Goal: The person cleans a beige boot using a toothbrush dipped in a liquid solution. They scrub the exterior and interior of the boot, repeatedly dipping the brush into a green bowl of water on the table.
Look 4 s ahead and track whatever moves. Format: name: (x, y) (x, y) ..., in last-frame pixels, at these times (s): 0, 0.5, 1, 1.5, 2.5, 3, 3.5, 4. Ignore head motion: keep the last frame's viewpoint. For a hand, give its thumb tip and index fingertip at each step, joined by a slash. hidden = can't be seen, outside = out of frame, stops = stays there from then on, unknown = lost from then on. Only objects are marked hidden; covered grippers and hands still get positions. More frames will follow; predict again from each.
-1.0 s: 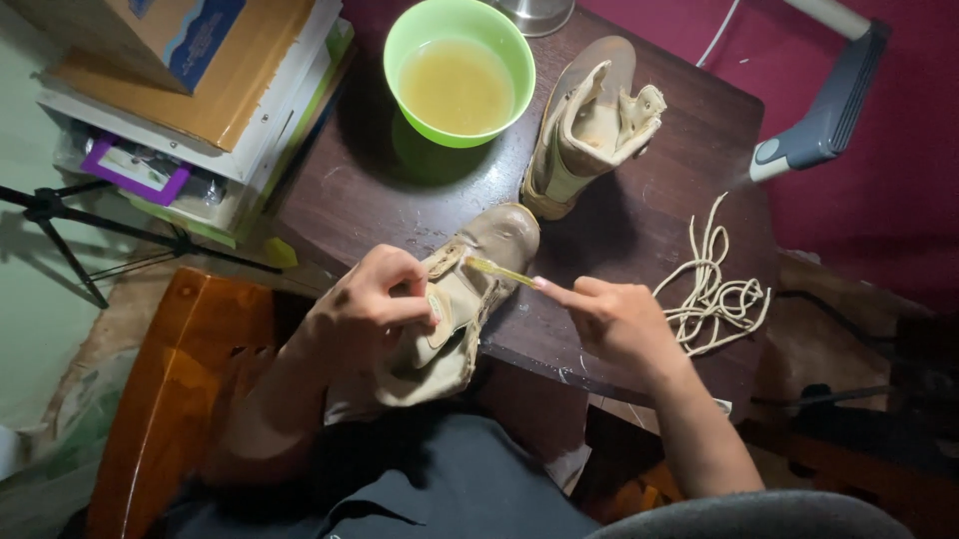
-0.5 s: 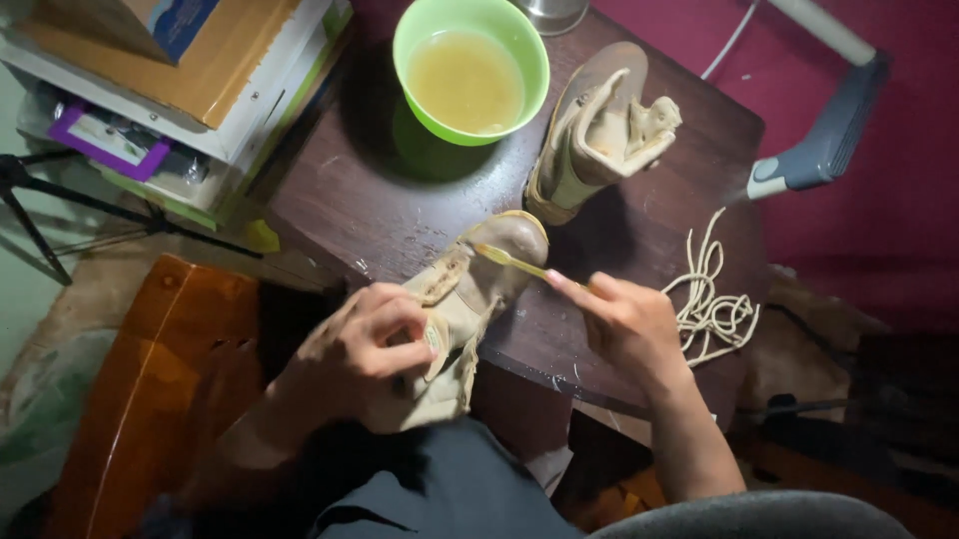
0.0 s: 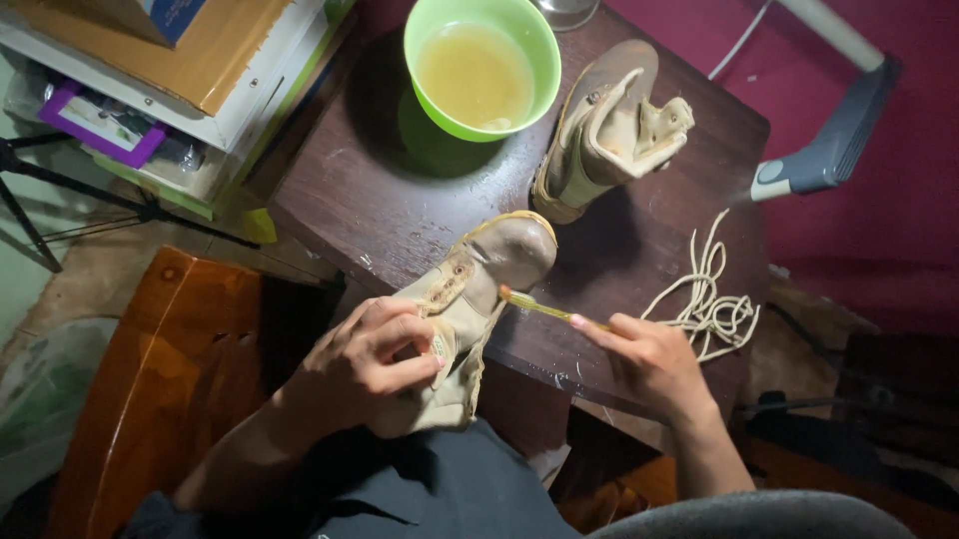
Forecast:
beige boot: (465, 319) (468, 316) (468, 320) (493, 313) (545, 313) (548, 298) stops
yellow toothbrush: (563, 316) (559, 285) (558, 275) (600, 317) (694, 283) (690, 276) (679, 282) (684, 282)
left hand: (424, 361)/(431, 367) (427, 369)/(437, 367) (422, 342)/(439, 352) (462, 321)/(487, 300) (637, 420)/(648, 377) (639, 364)/(618, 368) (634, 371)/(617, 372) (614, 369)/(600, 368)
right hand: (614, 343)/(579, 325) (588, 337)/(568, 287) (580, 325)/(568, 277) (584, 365)/(624, 321) (643, 348)/(725, 290) (643, 342)/(721, 284) stops

